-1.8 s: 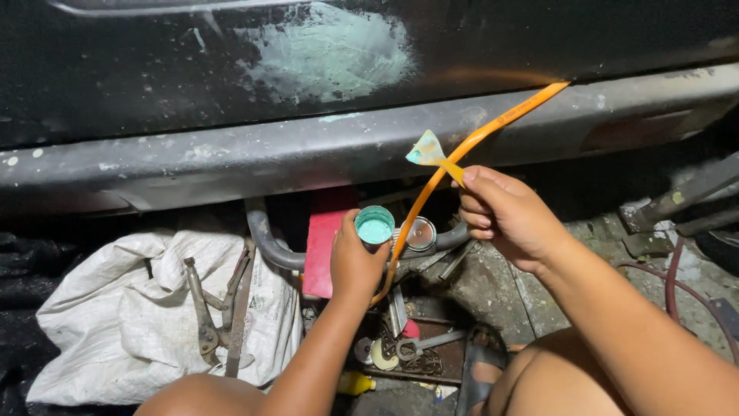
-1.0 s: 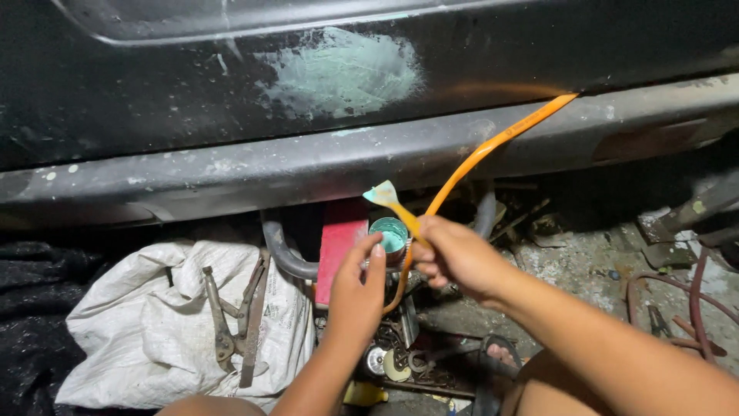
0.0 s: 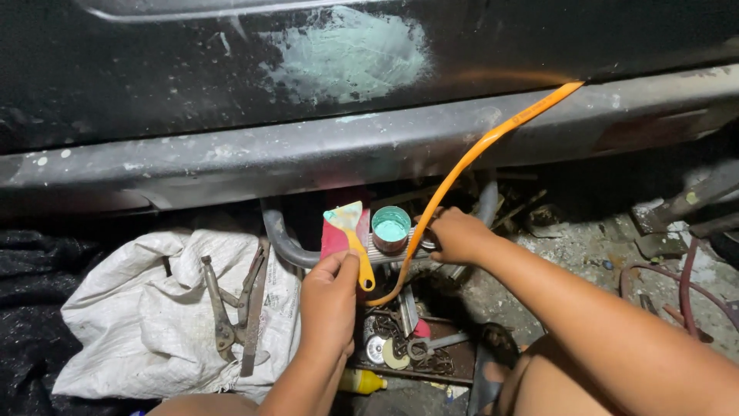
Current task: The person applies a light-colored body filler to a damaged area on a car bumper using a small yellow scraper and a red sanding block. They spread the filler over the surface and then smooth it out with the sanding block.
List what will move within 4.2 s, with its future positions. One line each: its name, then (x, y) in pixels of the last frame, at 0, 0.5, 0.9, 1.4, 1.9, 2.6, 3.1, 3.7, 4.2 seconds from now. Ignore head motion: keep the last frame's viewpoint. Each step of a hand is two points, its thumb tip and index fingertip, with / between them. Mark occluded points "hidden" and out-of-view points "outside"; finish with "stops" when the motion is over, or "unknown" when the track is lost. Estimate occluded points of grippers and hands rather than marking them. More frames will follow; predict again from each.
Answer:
small yellow scraper: (353, 240) (341, 239) (333, 241) (340, 237) (343, 238) (344, 238) (372, 235) (418, 215) (422, 222)
small can of green filler: (390, 230) (390, 230) (390, 230) (390, 230) (378, 235) (378, 238) (396, 237) stops
round metal can lid: (433, 240) (429, 248) (401, 239) (385, 220) (383, 220) (381, 225) (393, 222) stops
flat red sanding block: (336, 237) (336, 237) (336, 237) (336, 237) (336, 237) (336, 237) (336, 237) (347, 246) (325, 267)
left hand: (352, 255)/(369, 256) (342, 254)/(360, 262) (334, 256)/(352, 258) (340, 253)/(355, 255) (344, 254)/(358, 252) (344, 253)/(357, 252) (370, 262)/(379, 268) (343, 266)/(305, 268) (320, 279)/(314, 274)
right hand: (432, 260)/(417, 218) (424, 278)/(416, 235) (387, 272)/(398, 235) (369, 242)/(401, 216) (379, 232)/(386, 195) (372, 252)/(378, 202) (370, 240)/(365, 259) (414, 209)/(402, 225) (415, 217)/(406, 232)

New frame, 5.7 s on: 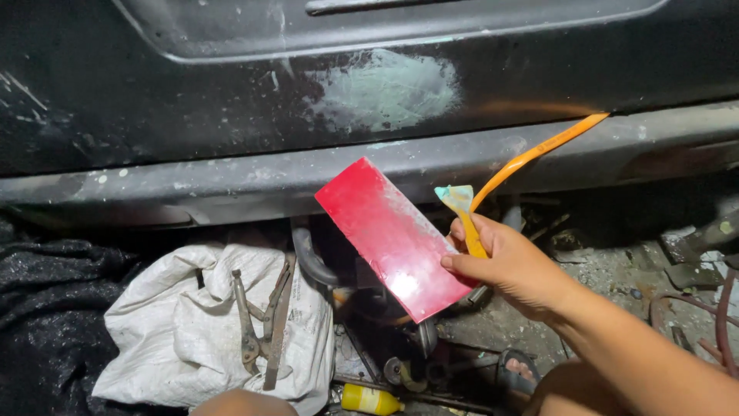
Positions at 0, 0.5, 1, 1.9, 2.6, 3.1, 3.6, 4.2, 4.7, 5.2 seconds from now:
small yellow scraper: (465, 216) (465, 214) (467, 210) (439, 223) (427, 237) (430, 222) (429, 230) (414, 255) (415, 270) (419, 279)
flat red sanding block: (395, 238) (391, 233) (391, 225) (392, 269) (394, 277) (370, 266) (385, 274) (370, 274) stops
right hand: (446, 262)/(458, 241) (445, 258)/(457, 237) (443, 252)/(468, 236) (455, 239)/(433, 223) (451, 247)/(425, 233) (439, 238)/(430, 247) (440, 236)/(434, 235) (424, 263)/(427, 266) (423, 280)/(426, 282) (429, 282)/(424, 279)

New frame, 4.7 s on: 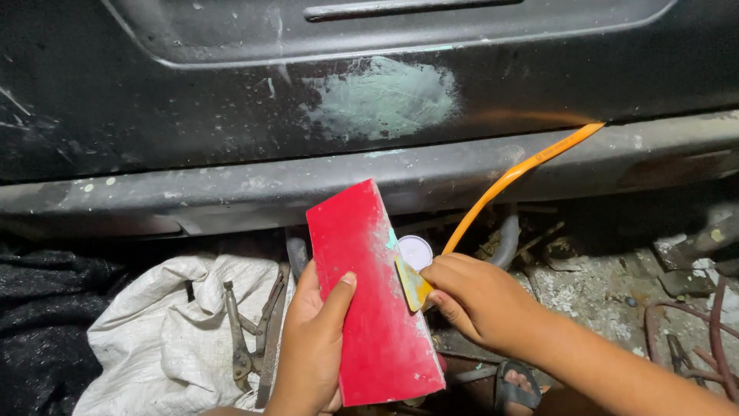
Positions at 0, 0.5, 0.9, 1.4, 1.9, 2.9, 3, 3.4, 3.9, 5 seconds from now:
small yellow scraper: (420, 287) (424, 296) (443, 277) (433, 256) (431, 262) (417, 299) (432, 257) (456, 238) (452, 246) (449, 233)
flat red sanding block: (374, 295) (371, 292) (379, 292) (404, 308) (399, 302) (375, 296) (369, 287) (411, 298) stops
left hand: (352, 273)/(354, 251) (350, 272)/(359, 253) (354, 273)/(357, 249) (386, 285)/(385, 255) (378, 284)/(378, 254) (348, 277)/(353, 253) (344, 273)/(344, 247) (394, 289)/(397, 257) (394, 293)/(393, 256) (391, 286)/(399, 254)
right hand: (430, 297)/(431, 298) (435, 300)/(429, 296) (457, 283)/(438, 272) (444, 258)/(441, 254) (441, 277)/(432, 279) (426, 300)/(426, 301) (445, 269)/(439, 271) (466, 250)/(448, 245) (463, 253)/(451, 246) (457, 246)/(450, 249)

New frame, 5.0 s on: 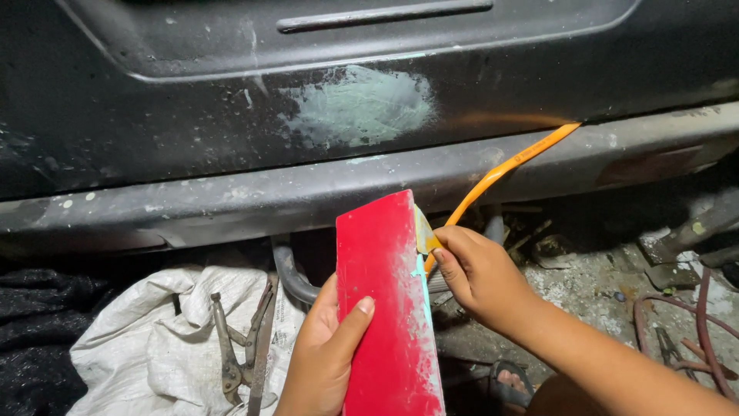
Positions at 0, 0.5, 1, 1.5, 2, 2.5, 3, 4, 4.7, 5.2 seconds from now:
small yellow scraper: (430, 239) (435, 240) (432, 242) (441, 230) (439, 233) (426, 239) (417, 232) (405, 300) (392, 275) (377, 270)
flat red sanding block: (389, 307) (370, 301) (392, 308) (382, 312) (381, 309) (389, 309) (366, 299) (361, 303) (364, 304) (328, 295)
left hand: (371, 295)/(380, 262) (353, 291)/(358, 257) (377, 299)/(380, 265) (371, 302)/(369, 262) (366, 293)/(371, 261) (372, 294)/(379, 264) (347, 289)/(353, 253) (339, 283)/(345, 261) (336, 288)/(336, 263) (299, 286)/(299, 264)
right hand: (437, 252)/(431, 255) (446, 257)/(432, 258) (444, 254)/(433, 253) (457, 242)/(440, 258) (457, 246)/(436, 258) (433, 253)/(425, 258) (433, 253)/(425, 265) (417, 310)/(408, 304) (395, 290)/(392, 283) (395, 293)/(390, 286)

